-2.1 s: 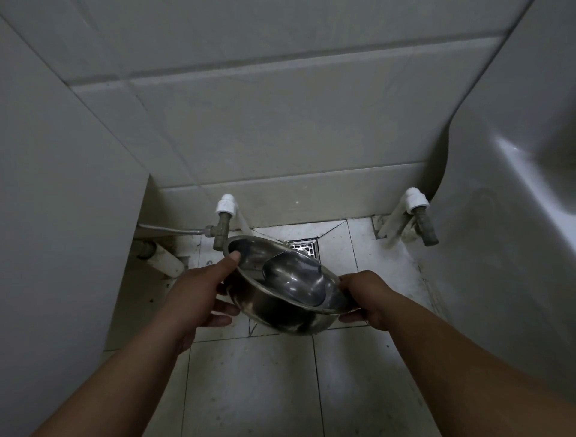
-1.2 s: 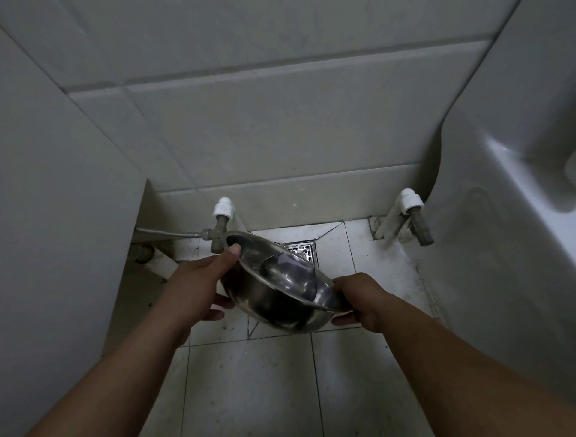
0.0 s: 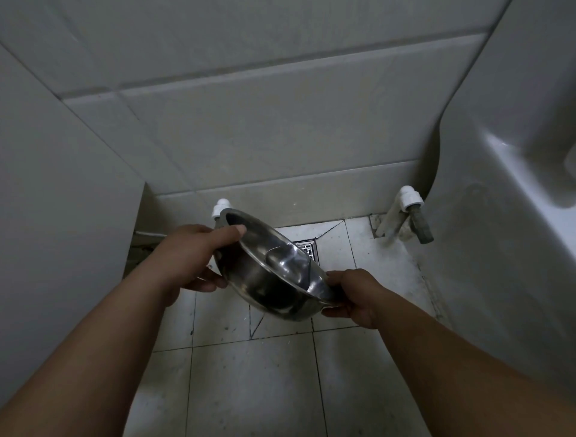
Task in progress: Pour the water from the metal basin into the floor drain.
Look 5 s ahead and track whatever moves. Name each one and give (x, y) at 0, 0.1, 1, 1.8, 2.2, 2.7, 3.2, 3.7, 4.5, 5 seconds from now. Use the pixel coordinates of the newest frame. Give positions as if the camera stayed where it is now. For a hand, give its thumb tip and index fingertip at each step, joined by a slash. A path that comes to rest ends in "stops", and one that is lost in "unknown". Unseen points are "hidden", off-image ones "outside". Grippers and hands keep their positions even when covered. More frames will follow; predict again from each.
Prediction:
round stainless steel basin: (275, 267) (275, 265) (270, 260) (268, 256) (264, 253) (268, 249) (285, 243) (301, 246) (292, 246) (287, 250)
left hand: (242, 226)/(232, 238) (242, 224)/(232, 237) (250, 212)/(229, 231) (260, 200)/(234, 223) (255, 192)/(231, 214) (267, 182)/(239, 202) (300, 173)/(256, 196) (321, 177)/(273, 196) (299, 178)/(258, 205) (271, 194)/(247, 210)
right hand: (328, 285)/(318, 284) (326, 285)/(316, 283) (318, 286)/(307, 287) (314, 291)/(303, 294) (315, 292)/(304, 294) (313, 293)/(300, 295) (316, 290)/(297, 291) (318, 284)/(300, 291) (326, 291)/(311, 292) (334, 289)/(323, 287)

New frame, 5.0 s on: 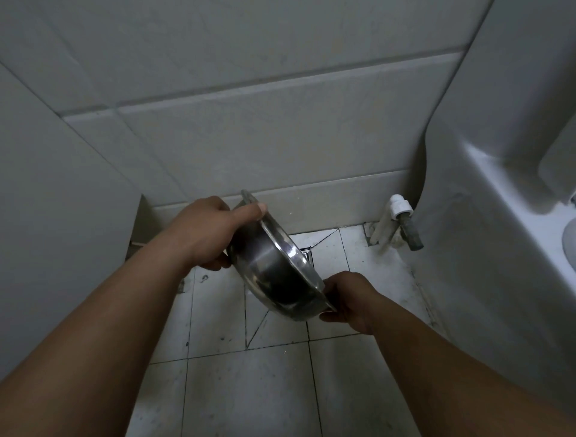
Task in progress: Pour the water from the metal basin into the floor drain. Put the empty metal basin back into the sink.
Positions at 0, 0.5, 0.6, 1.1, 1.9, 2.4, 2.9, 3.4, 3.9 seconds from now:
round stainless steel basin: (280, 259) (284, 263) (285, 264) (292, 263) (291, 257) (286, 243) (279, 234) (240, 64) hidden
left hand: (262, 204)/(240, 220) (243, 229)/(241, 235) (237, 238)/(239, 240) (231, 268)/(245, 256) (227, 284)/(244, 273) (219, 269)/(232, 255) (184, 256)/(199, 242) (5, 140)/(59, 134) unknown
right hand: (327, 297)/(317, 296) (341, 288)/(331, 286) (343, 281)/(336, 282) (361, 261)/(351, 265) (358, 235)/(343, 221) (363, 224)/(347, 214) (396, 214)/(375, 195) outside unknown

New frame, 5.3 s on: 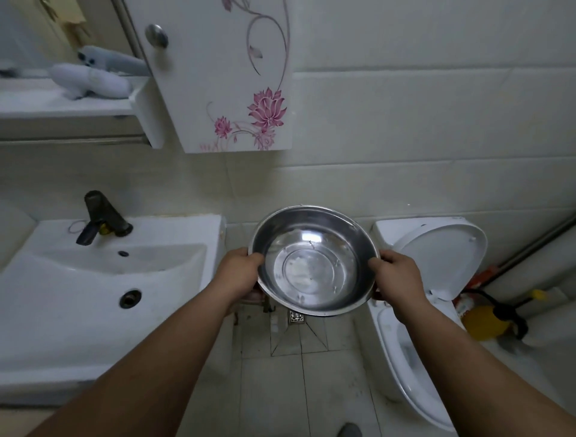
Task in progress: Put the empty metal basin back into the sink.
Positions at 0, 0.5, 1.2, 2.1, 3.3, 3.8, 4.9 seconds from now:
round stainless steel basin: (314, 260) (254, 281) (221, 282) (168, 275) (70, 294) (83, 300) (105, 308)
left hand: (258, 260)/(266, 262) (194, 282)/(204, 278) (155, 292)/(169, 287) (106, 284)/(121, 277) (23, 294)/(36, 294) (39, 302)/(51, 302) (65, 320)/(73, 316)
right hand: (375, 269)/(367, 270) (316, 293)/(306, 291) (284, 282)/(274, 279) (227, 274)/(219, 270) (120, 298)/(117, 289) (128, 296)/(126, 294) (145, 306)/(137, 307)

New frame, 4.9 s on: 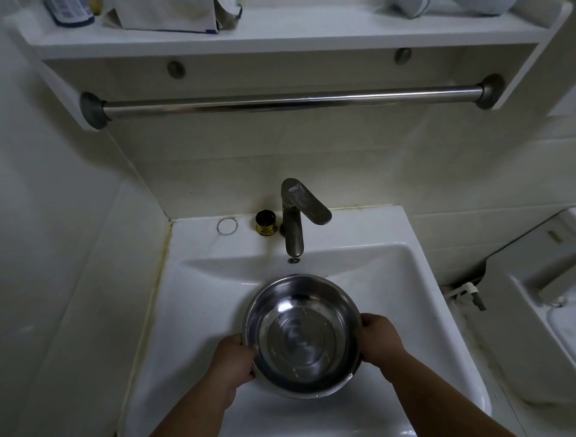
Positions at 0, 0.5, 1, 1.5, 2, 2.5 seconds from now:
round stainless steel basin: (303, 335) (304, 337) (299, 331) (293, 329) stops
left hand: (254, 353)/(263, 348) (255, 359)/(266, 351) (248, 357)/(260, 345) (245, 353)/(255, 345) (243, 355)/(252, 347) (245, 356)/(252, 352)
right hand: (359, 332)/(346, 334) (360, 332)/(348, 328) (353, 327)/(344, 314) (347, 328)/(341, 313) (343, 329)/(340, 313) (344, 332)/(343, 313)

